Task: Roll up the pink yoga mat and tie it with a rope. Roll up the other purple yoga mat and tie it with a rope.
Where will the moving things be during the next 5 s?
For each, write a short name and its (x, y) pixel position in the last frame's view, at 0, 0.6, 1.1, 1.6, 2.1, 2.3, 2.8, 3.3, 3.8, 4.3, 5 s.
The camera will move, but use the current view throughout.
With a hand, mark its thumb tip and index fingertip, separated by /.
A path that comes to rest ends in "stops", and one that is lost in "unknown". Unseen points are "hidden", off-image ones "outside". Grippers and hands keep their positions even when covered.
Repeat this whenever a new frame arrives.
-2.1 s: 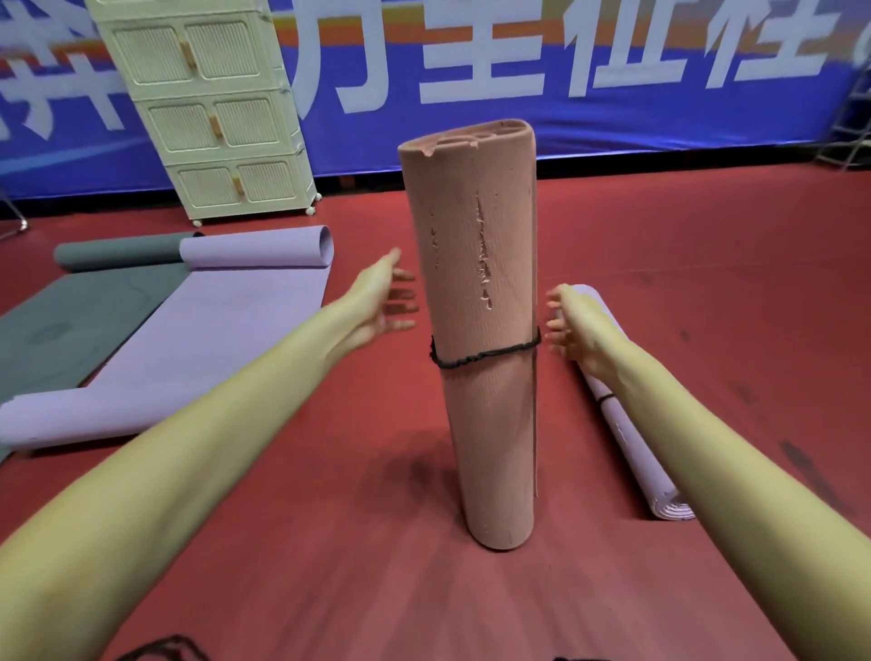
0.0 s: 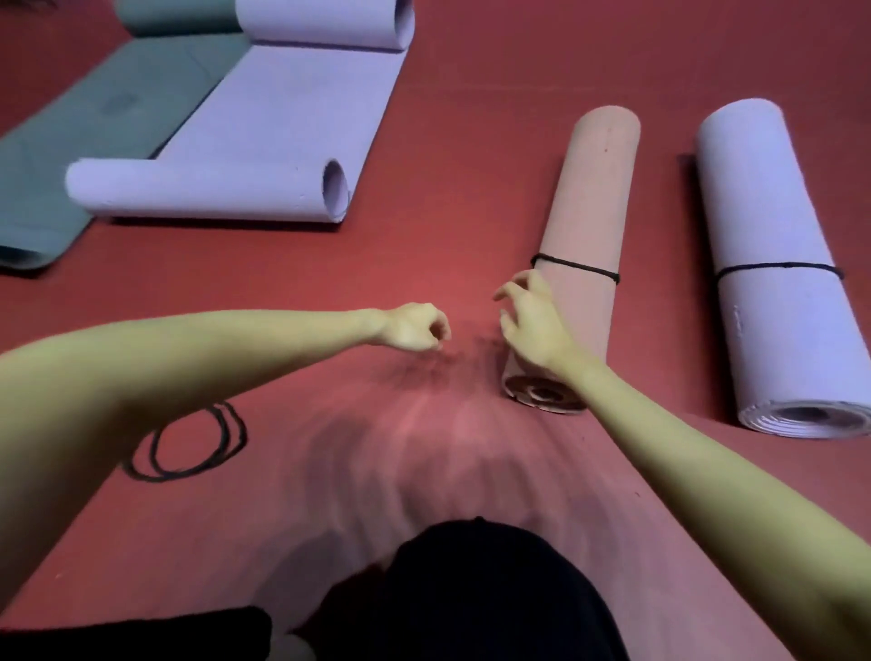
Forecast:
purple yoga mat: (283, 116) (283, 116) (263, 133) (256, 146) (263, 163) (262, 180) (259, 245) (258, 255) (270, 272) (281, 286) (283, 292)
right hand: (511, 316)/(501, 302) (307, 259)/(304, 235) (282, 210)/(264, 158) (264, 233)/(249, 200) (281, 257)/(256, 215) (264, 269)/(272, 243) (254, 307)/(268, 287) (249, 335)/(256, 309) (271, 363)/(276, 352) (286, 373)/(293, 359) (286, 372)/(295, 369)

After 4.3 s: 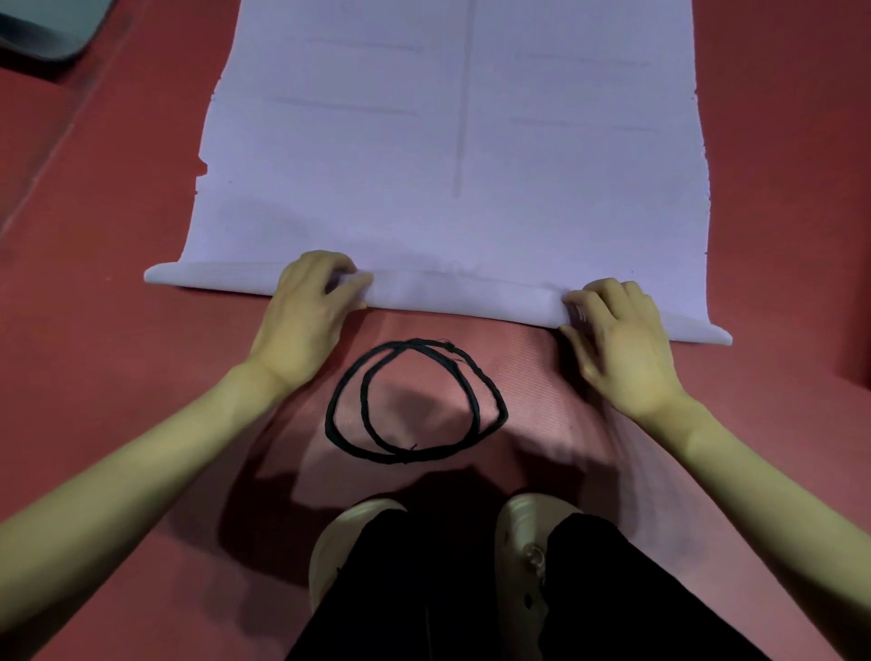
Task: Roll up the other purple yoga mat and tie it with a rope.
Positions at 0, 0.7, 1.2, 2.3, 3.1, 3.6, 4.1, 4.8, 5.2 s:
purple yoga mat: (460, 157) (454, 168) (456, 164) (455, 167) (459, 154) (459, 147) (456, 130) (469, 115) (472, 96)
left hand: (353, 294)/(363, 273) (362, 309)/(365, 297) (370, 283)/(345, 266) (375, 282)/(355, 271) (376, 267)/(361, 251) (378, 275)/(347, 258) (375, 232)/(356, 239) (387, 233)/(356, 220) (384, 204)/(368, 190)
right hand: (570, 324)/(575, 301) (557, 320)/(555, 311) (562, 302)/(575, 301) (561, 291)/(571, 284) (544, 295)/(574, 283) (549, 265)/(569, 262) (557, 239)/(573, 248) (528, 221)/(561, 214) (514, 221)/(551, 215)

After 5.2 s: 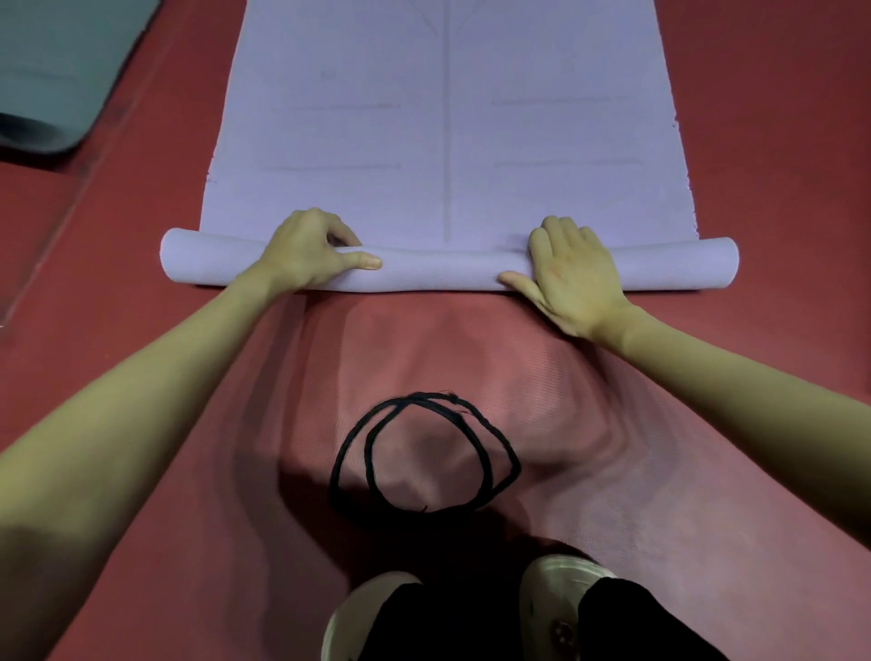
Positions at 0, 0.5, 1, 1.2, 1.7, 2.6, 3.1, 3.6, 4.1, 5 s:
purple yoga mat: (449, 157) (448, 133) (447, 130) (445, 129) (441, 102) (441, 71) (452, 132) (460, 198) (463, 196) (454, 176)
left hand: (376, 259)/(359, 246) (386, 255)/(361, 238) (389, 230)/(370, 213) (387, 242)/(367, 208) (387, 206)/(381, 179) (392, 192)/(382, 163) (390, 279)/(382, 234) (399, 376)/(381, 324) (401, 330)/(391, 304) (417, 295)/(389, 254)
right hand: (507, 265)/(544, 255) (498, 235)/(531, 238) (484, 245)/(516, 218) (485, 233)/(510, 209) (486, 234)/(500, 189) (490, 199)/(500, 164) (520, 276)/(518, 231) (521, 358)/(507, 310) (521, 342)/(528, 296) (512, 267)/(519, 239)

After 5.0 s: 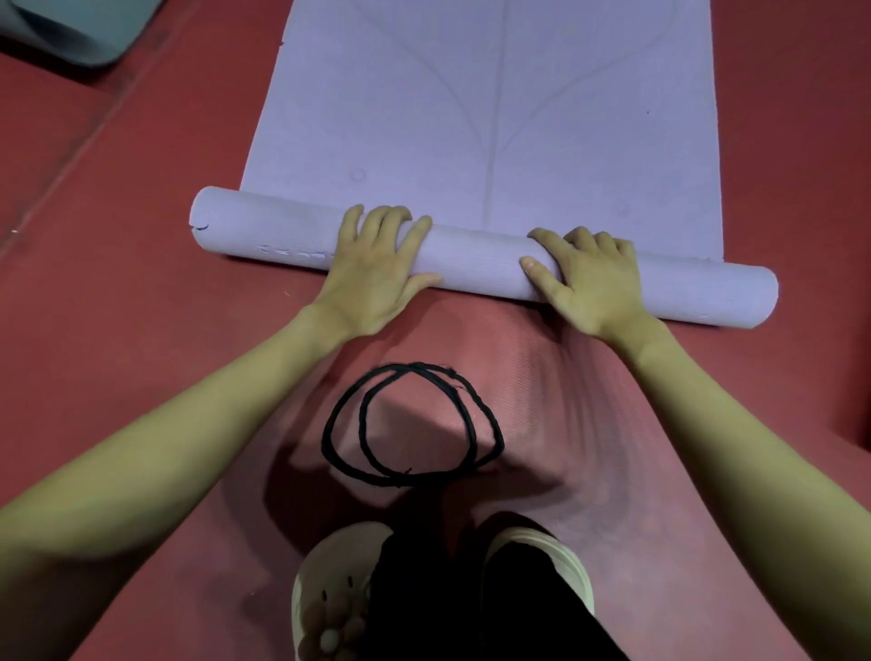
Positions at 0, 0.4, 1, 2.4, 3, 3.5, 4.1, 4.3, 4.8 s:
purple yoga mat: (490, 161) (489, 151) (491, 121) (492, 195) (502, 165) (505, 158) (500, 148) (497, 146) (496, 186)
left hand: (434, 269)/(413, 226) (441, 233)/(422, 200) (448, 210)/(434, 171) (434, 338)/(417, 269) (433, 301)/(409, 233) (437, 270)/(423, 206) (451, 246)/(429, 176) (454, 246)/(431, 173) (459, 314)/(433, 242)
right hand: (530, 258)/(539, 234) (540, 252)/(554, 217) (526, 236)/(546, 188) (514, 339)/(521, 284) (513, 288)/(527, 255) (514, 266)/(543, 229) (507, 239)/(542, 191) (507, 263)/(528, 186) (519, 331)/(531, 259)

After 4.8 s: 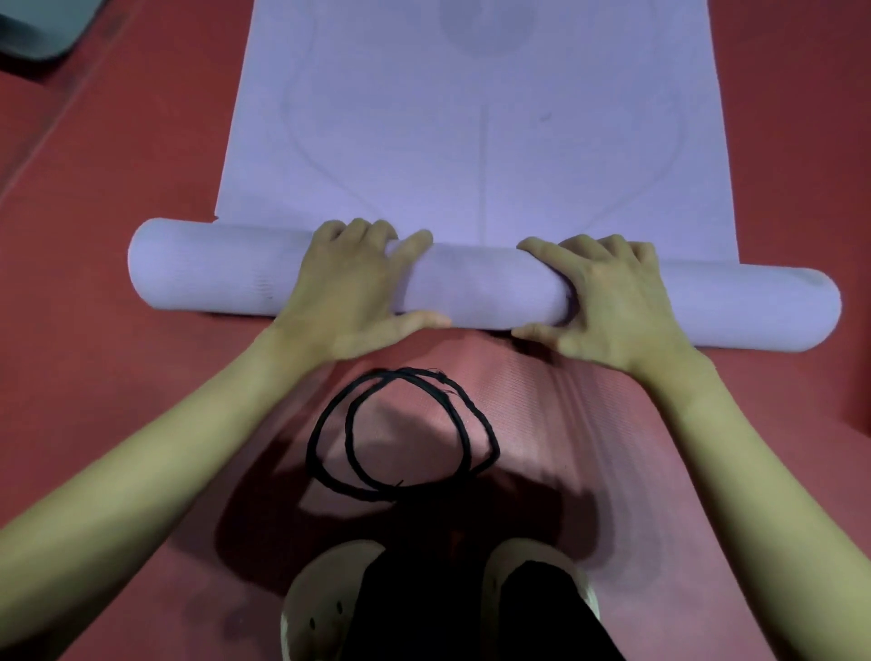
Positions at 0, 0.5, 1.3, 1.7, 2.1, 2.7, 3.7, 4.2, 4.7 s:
purple yoga mat: (480, 174) (483, 198) (487, 169) (490, 153) (490, 131) (489, 165) (482, 172) (484, 150) (484, 127)
left hand: (445, 315)/(415, 238) (439, 342)/(408, 269) (439, 274)/(414, 211) (425, 261)/(412, 193) (428, 213)/(414, 154) (427, 310)/(419, 217) (421, 324)/(400, 222) (401, 280)/(394, 178) (398, 255)/(397, 153)
right hand: (511, 332)/(521, 253) (512, 360)/(507, 281) (531, 266)/(548, 218) (537, 237)/(550, 190) (516, 259)/(553, 167) (530, 326)/(546, 239) (535, 328)/(530, 227) (527, 294)/(533, 186) (532, 284)/(535, 167)

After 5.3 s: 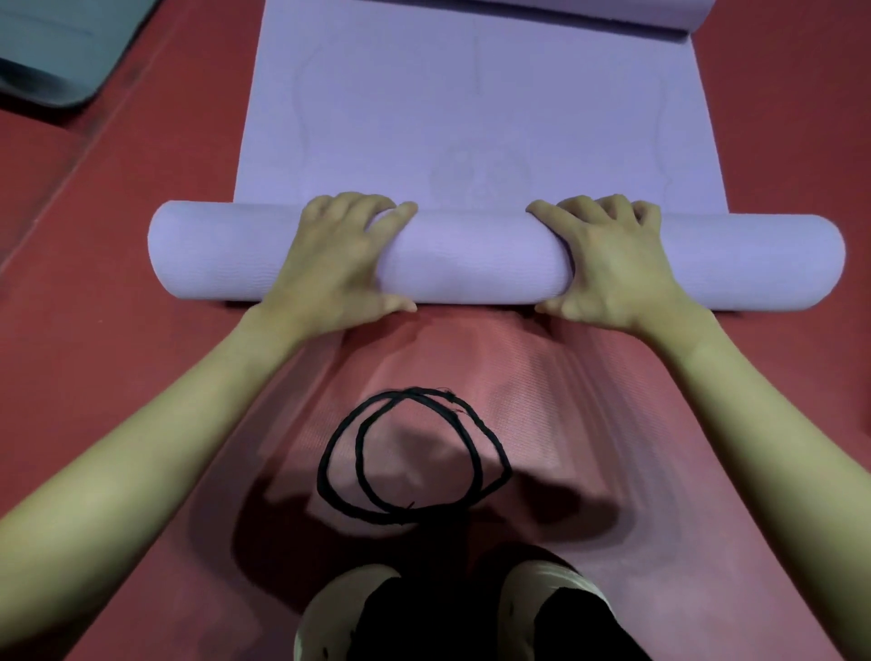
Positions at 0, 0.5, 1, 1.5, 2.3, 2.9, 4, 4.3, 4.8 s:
purple yoga mat: (483, 166) (486, 220) (491, 199) (495, 177) (494, 128) (491, 225) (493, 188) (492, 174) (497, 245)
left hand: (412, 313)/(404, 210) (426, 371)/(414, 275) (424, 317)/(411, 238) (421, 246)/(417, 191) (441, 259)/(426, 157) (436, 386)/(424, 281) (446, 262)/(442, 208) (443, 296)/(429, 195) (442, 369)/(437, 268)
right hand: (536, 312)/(532, 216) (535, 376)/(522, 282) (520, 307)/(537, 241) (530, 265)/(548, 207) (530, 271)/(547, 165) (545, 400)/(540, 298) (546, 342)/(551, 215) (543, 323)/(550, 198) (550, 384)/(552, 277)

